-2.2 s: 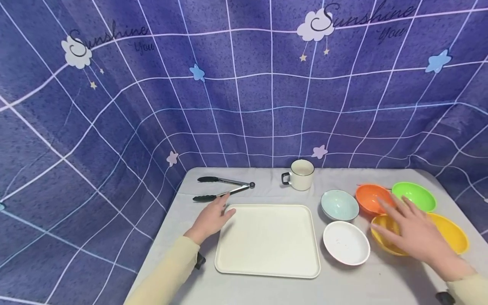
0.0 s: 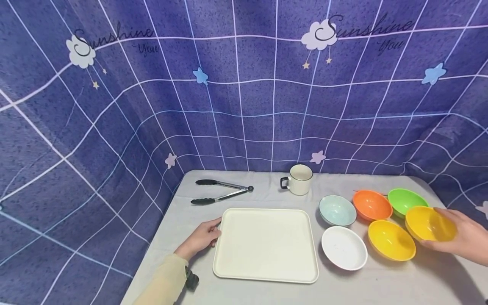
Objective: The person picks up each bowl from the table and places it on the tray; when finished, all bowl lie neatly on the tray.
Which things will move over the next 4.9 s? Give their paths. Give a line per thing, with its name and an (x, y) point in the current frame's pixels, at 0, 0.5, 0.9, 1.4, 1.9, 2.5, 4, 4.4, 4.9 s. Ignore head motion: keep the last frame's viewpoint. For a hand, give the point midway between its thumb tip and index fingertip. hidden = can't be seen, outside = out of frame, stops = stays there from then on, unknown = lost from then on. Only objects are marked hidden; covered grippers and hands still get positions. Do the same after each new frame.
yellow bowl: (432, 226) (378, 209) (332, 204) (272, 215) (242, 215) (232, 215) stops
right hand: (424, 225) (372, 209) (324, 203) (267, 213) (237, 214) (226, 213) unknown

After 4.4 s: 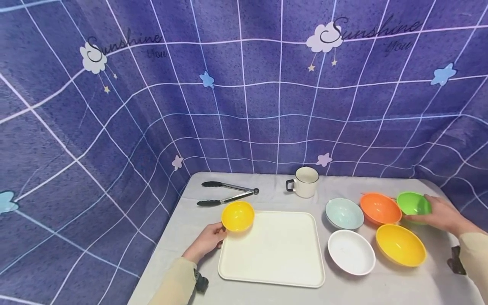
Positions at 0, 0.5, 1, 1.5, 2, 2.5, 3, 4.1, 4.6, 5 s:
green bowl: (417, 207) (417, 207) (426, 202) (401, 198) (351, 201) (300, 215) (264, 242) (231, 257) (235, 255) (235, 255)
right hand: (414, 206) (416, 208) (424, 204) (397, 198) (347, 201) (296, 215) (259, 242) (226, 256) (260, 241) (323, 224)

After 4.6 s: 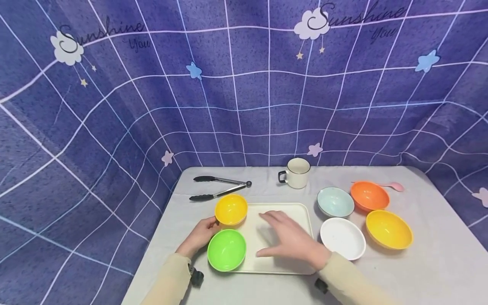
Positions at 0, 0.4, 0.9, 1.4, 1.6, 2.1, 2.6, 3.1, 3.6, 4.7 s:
yellow bowl: (389, 230) (389, 230) (389, 230) (384, 217) (383, 218) (387, 218) (356, 202) (300, 198) (272, 206) (265, 206)
right hand: (253, 233) (314, 213) (374, 211) (376, 217) (376, 218) (380, 217) (347, 201) (294, 198) (265, 206) (293, 187)

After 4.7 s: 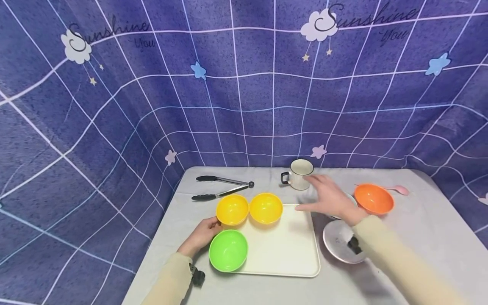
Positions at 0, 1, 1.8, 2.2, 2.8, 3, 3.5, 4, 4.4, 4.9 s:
orange bowl: (374, 199) (373, 199) (380, 196) (367, 195) (314, 214) (299, 226) (275, 246) (264, 252) stops
right hand: (295, 191) (367, 199) (375, 196) (360, 196) (310, 214) (296, 224) (268, 245) (258, 252) (259, 250) (313, 236)

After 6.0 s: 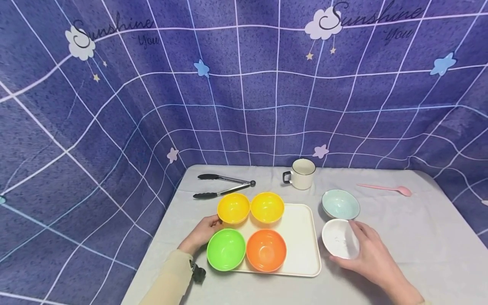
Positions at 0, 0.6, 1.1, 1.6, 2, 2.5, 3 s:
white bowl: (344, 240) (311, 245) (307, 249) stops
pale blue bowl: (341, 205) (341, 205) (341, 205) (341, 205) (338, 204) (338, 203) (322, 200)
right hand: (334, 240) (303, 245) (298, 248) (310, 226) (330, 204) (331, 203) (318, 200)

